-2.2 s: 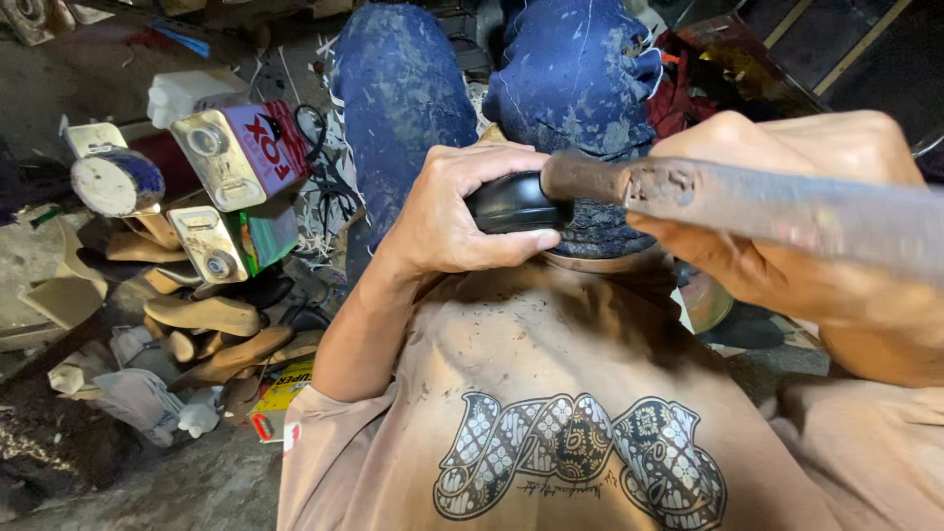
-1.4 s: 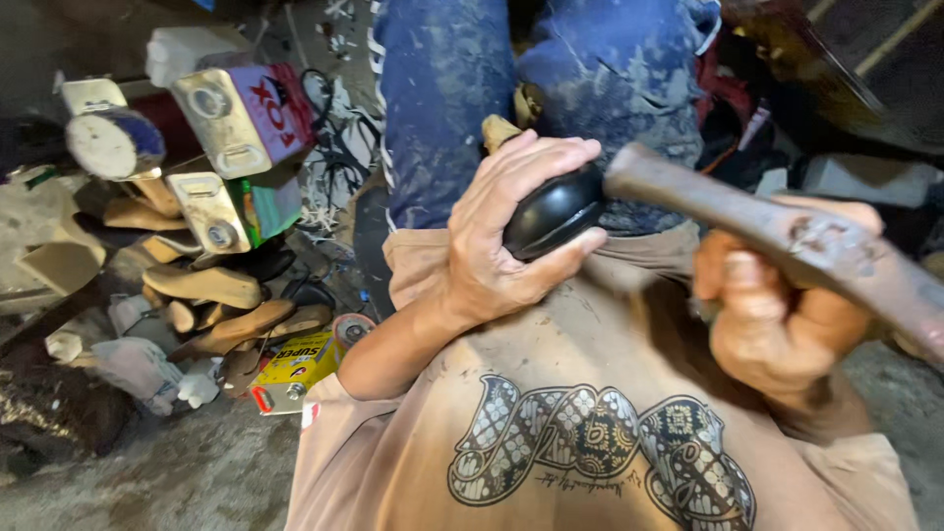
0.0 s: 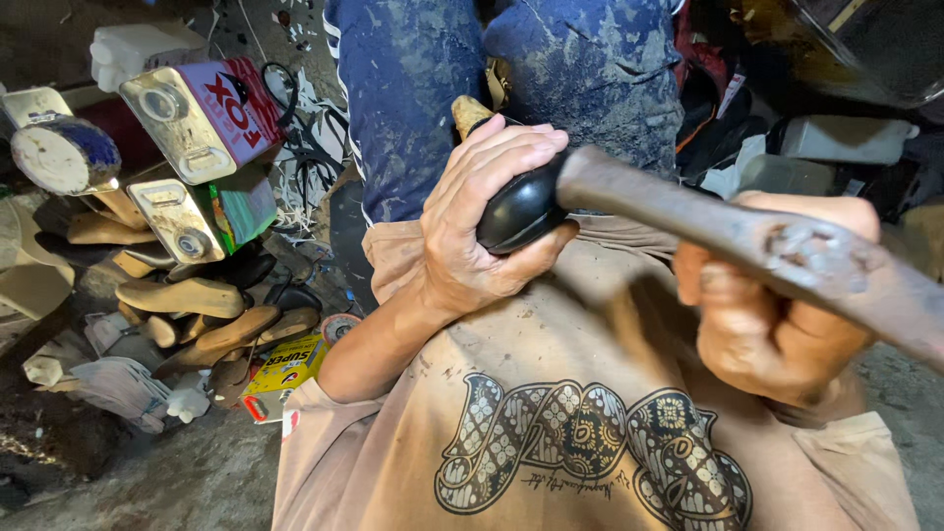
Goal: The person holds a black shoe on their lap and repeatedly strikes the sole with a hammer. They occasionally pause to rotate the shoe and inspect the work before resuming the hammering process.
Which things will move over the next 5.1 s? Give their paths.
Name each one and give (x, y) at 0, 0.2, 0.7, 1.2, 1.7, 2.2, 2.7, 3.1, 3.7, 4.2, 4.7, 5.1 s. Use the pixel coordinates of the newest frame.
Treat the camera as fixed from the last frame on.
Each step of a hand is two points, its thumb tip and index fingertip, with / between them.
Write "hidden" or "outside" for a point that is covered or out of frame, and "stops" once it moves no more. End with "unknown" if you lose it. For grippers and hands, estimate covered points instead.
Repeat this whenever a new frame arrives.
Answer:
metal cobbler's hammer with wooden handle: (808, 255) (746, 231) (770, 191) (596, 225) (632, 161) hidden hidden hidden hidden (636, 197) (643, 174) (816, 157)
black shoe on wooden last: (516, 189) (515, 193) (489, 193) (457, 206) (425, 196) (443, 267) (232, 144) hidden hidden hidden hidden hidden
black shoe on wooden last: hidden hidden hidden hidden hidden hidden hidden hidden hidden hidden outside (466, 134)
left hand: (579, 232)/(545, 159) (574, 236)/(541, 164) (524, 263)/(494, 191) (485, 272)/(458, 204) (382, 286)/(373, 212) (156, 419)/(171, 360) (332, 300)/(243, 184) unknown
right hand: (716, 262)/(696, 288) (690, 249)/(671, 253) (695, 217)/(715, 214) (566, 252)/(577, 212) (598, 192)/(637, 252) (580, 198)/(512, 144) (428, 297)/(369, 200) (522, 161)/(495, 129) (530, 167)/(516, 139) (639, 191)/(641, 174) (628, 228)/(660, 214) (763, 195)/(763, 177)

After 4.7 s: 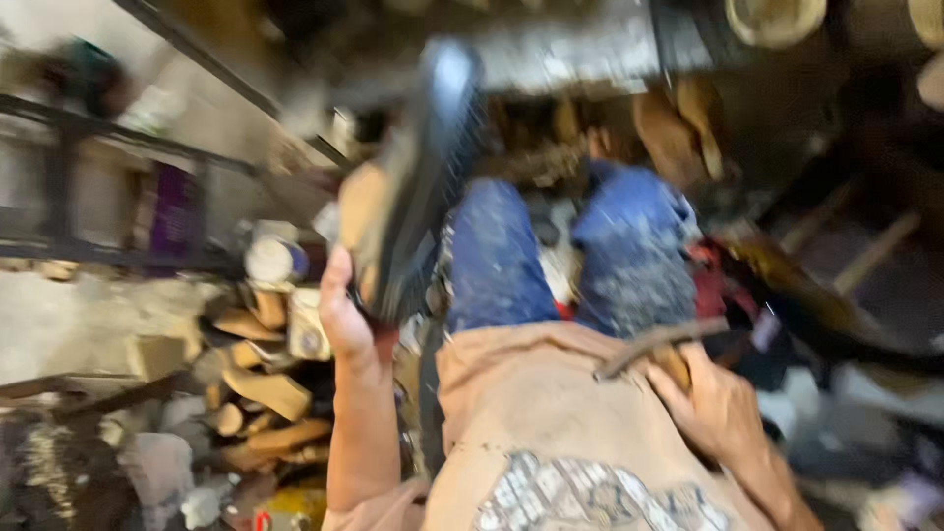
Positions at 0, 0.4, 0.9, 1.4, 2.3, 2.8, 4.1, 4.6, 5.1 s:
metal cobbler's hammer with wooden handle: (664, 344) (765, 328) (753, 306) (697, 296) (675, 281) (771, 289) (766, 265) (704, 287) (718, 271)
black shoe on wooden last: (410, 184) (544, 274) (554, 268) (552, 270) (558, 273) (561, 269) (565, 266) (570, 267) (573, 267)
left hand: (341, 260)/(368, 228) (570, 313)/(553, 249) (627, 278)/(588, 252) (631, 275)/(589, 257) (627, 280)/(600, 253) (643, 283)/(609, 255) (643, 277)/(609, 257) (644, 281)/(612, 257) (644, 286)/(614, 257)
right hand: (652, 382)/(679, 379) (735, 348)/(737, 340) (722, 319)/(724, 331) (700, 289)/(711, 317) (686, 282)/(712, 296) (740, 305)/(751, 294) (736, 285)/(738, 287) (692, 302)/(703, 284) (709, 286)/(713, 265)

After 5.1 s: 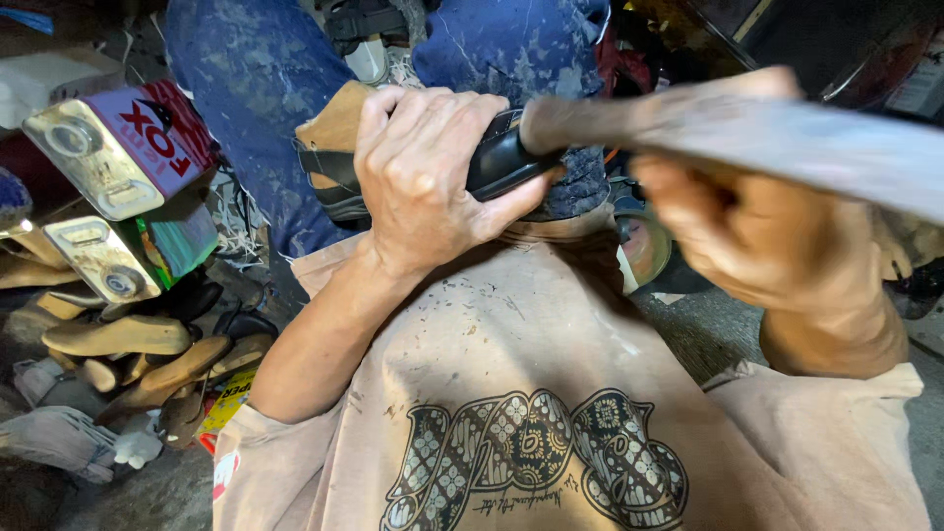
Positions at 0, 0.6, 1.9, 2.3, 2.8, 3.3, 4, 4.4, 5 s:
metal cobbler's hammer with wooden handle: (686, 124) (762, 164) (780, 131) (681, 244) (687, 242) (703, 203) (689, 155) (819, 174) (609, 126)
black shoe on wooden last: (435, 152) (457, 148) (469, 159) (468, 150) (464, 152) (470, 152) (465, 153) (458, 164) (466, 173)
left hand: (561, 169)/(502, 118) (556, 179)/(514, 118) (565, 183)/(511, 113) (539, 161)/(510, 103) (542, 163)/(513, 108) (556, 170)/(512, 114) (546, 184)/(499, 120) (534, 203)/(493, 130) (537, 208)/(494, 140)
right hand: (671, 158)/(676, 112) (696, 180)/(705, 155) (766, 168)/(737, 112) (620, 254)/(641, 228) (622, 249)/(619, 253) (646, 226)/(648, 217) (623, 188)/(653, 158) (731, 212)/(705, 241) (595, 182)/(582, 134)

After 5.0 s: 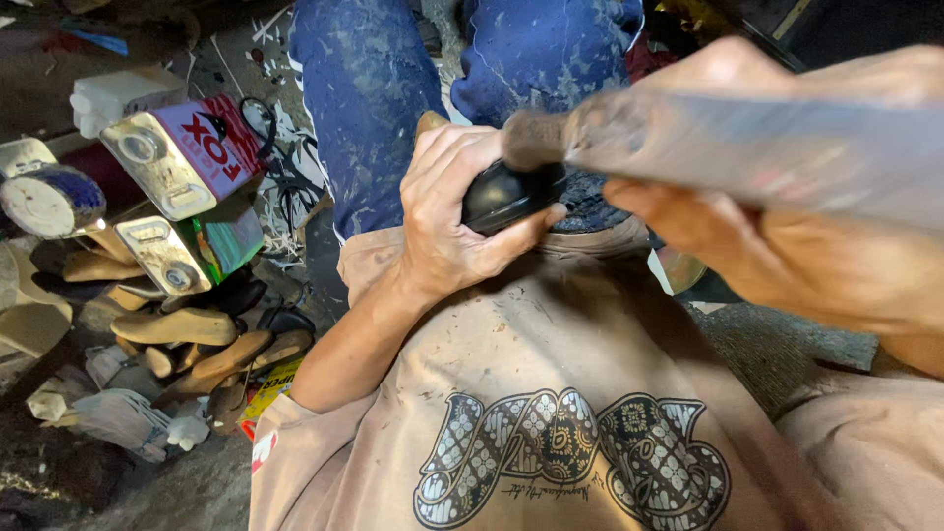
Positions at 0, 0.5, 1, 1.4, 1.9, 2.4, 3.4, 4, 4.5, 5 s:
metal cobbler's hammer with wooden handle: (627, 136) (694, 82) (757, 74) (665, 147) (676, 106) (596, 236) (697, 264) (668, 335) (663, 314) (628, 314)
black shoe on wooden last: (494, 180) (495, 180) (488, 179) (486, 181) (423, 222) (433, 228) (464, 186) (450, 182) stops
left hand: (562, 212)/(521, 149) (560, 216)/(521, 149) (552, 219)/(523, 150) (549, 224)/(519, 150) (476, 281)/(436, 203) (477, 290)/(445, 209) (520, 231)/(470, 190) (516, 228)/(466, 184) (518, 229)/(470, 186) (519, 234)/(474, 189)
right hand: (613, 188)/(602, 144) (657, 161)/(645, 90) (699, 135)/(689, 108) (666, 197)/(653, 124) (641, 158)/(631, 160) (594, 288)/(583, 237) (642, 283)/(644, 291) (595, 328)/(617, 326) (604, 326)/(623, 305) (592, 319)/(621, 290)

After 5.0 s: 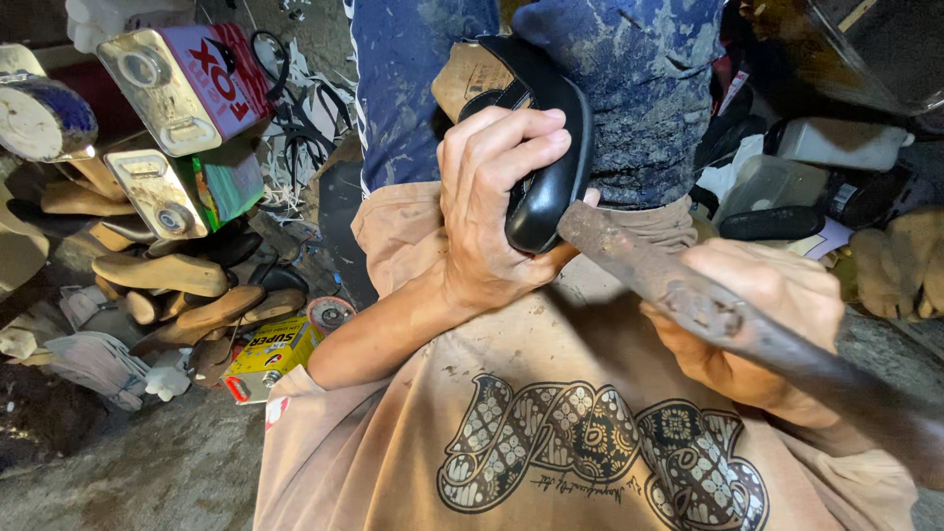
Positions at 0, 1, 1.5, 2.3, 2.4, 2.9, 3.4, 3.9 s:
metal cobbler's hammer with wooden handle: (701, 310) (793, 232) (732, 177) (726, 256) (772, 274) (755, 287) (783, 238) (889, 208)
black shoe on wooden last: (531, 140) (536, 139) (539, 137) (543, 134) (540, 132) (544, 126) (558, 110) (578, 100)
left hand: (595, 208)/(559, 149) (568, 212)/(559, 157) (575, 202)/(563, 158) (593, 213)/(570, 145) (590, 216)/(569, 142) (617, 200)/(581, 118) (637, 151)/(604, 69) (659, 124)/(654, 40)
right hand: (658, 311)/(693, 283) (708, 259)/(717, 243) (697, 229)/(691, 213) (681, 276)/(701, 236) (688, 280)/(702, 244) (691, 289)/(725, 285) (721, 250)/(768, 205) (766, 228)/(820, 197)

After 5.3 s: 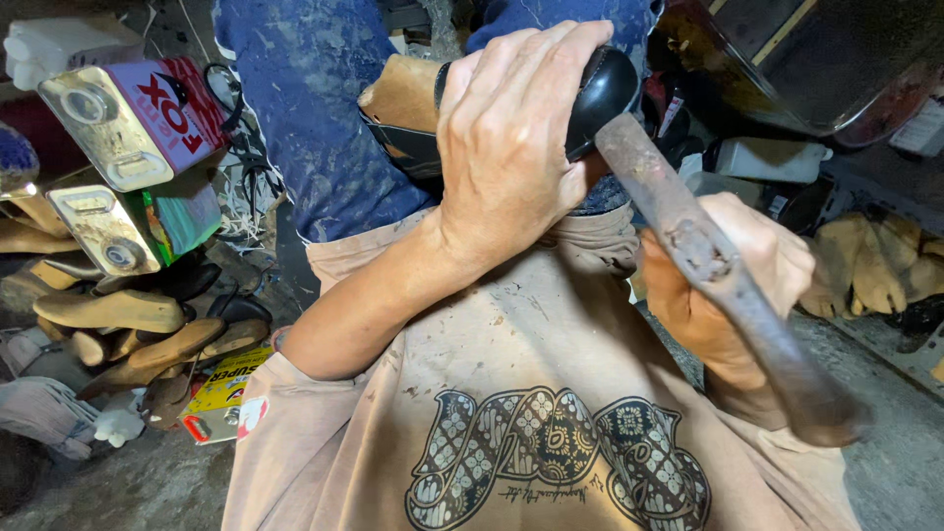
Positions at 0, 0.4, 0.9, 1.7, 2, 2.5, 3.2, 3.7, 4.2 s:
metal cobbler's hammer with wooden handle: (698, 251) (655, 269) (800, 217) (818, 177) (870, 142) (718, 151) (923, 35) (847, 96) (835, 70)
left hand: (608, 109)/(601, 37) (624, 126)/(602, 34) (627, 129)/(598, 34) (611, 120)/(604, 41) (611, 121)/(600, 41) (608, 134)/(592, 45) (589, 136)/(591, 62) (586, 139)/(588, 67) (595, 138)/(587, 73)
right hand: (656, 245)/(699, 223) (636, 260)/(665, 242) (719, 229)/(751, 207) (706, 211)/(732, 189) (803, 201)/(763, 190) (785, 143)/(834, 145) (845, 84)/(799, 111) (763, 141)/(771, 99) (779, 113)/(738, 123)

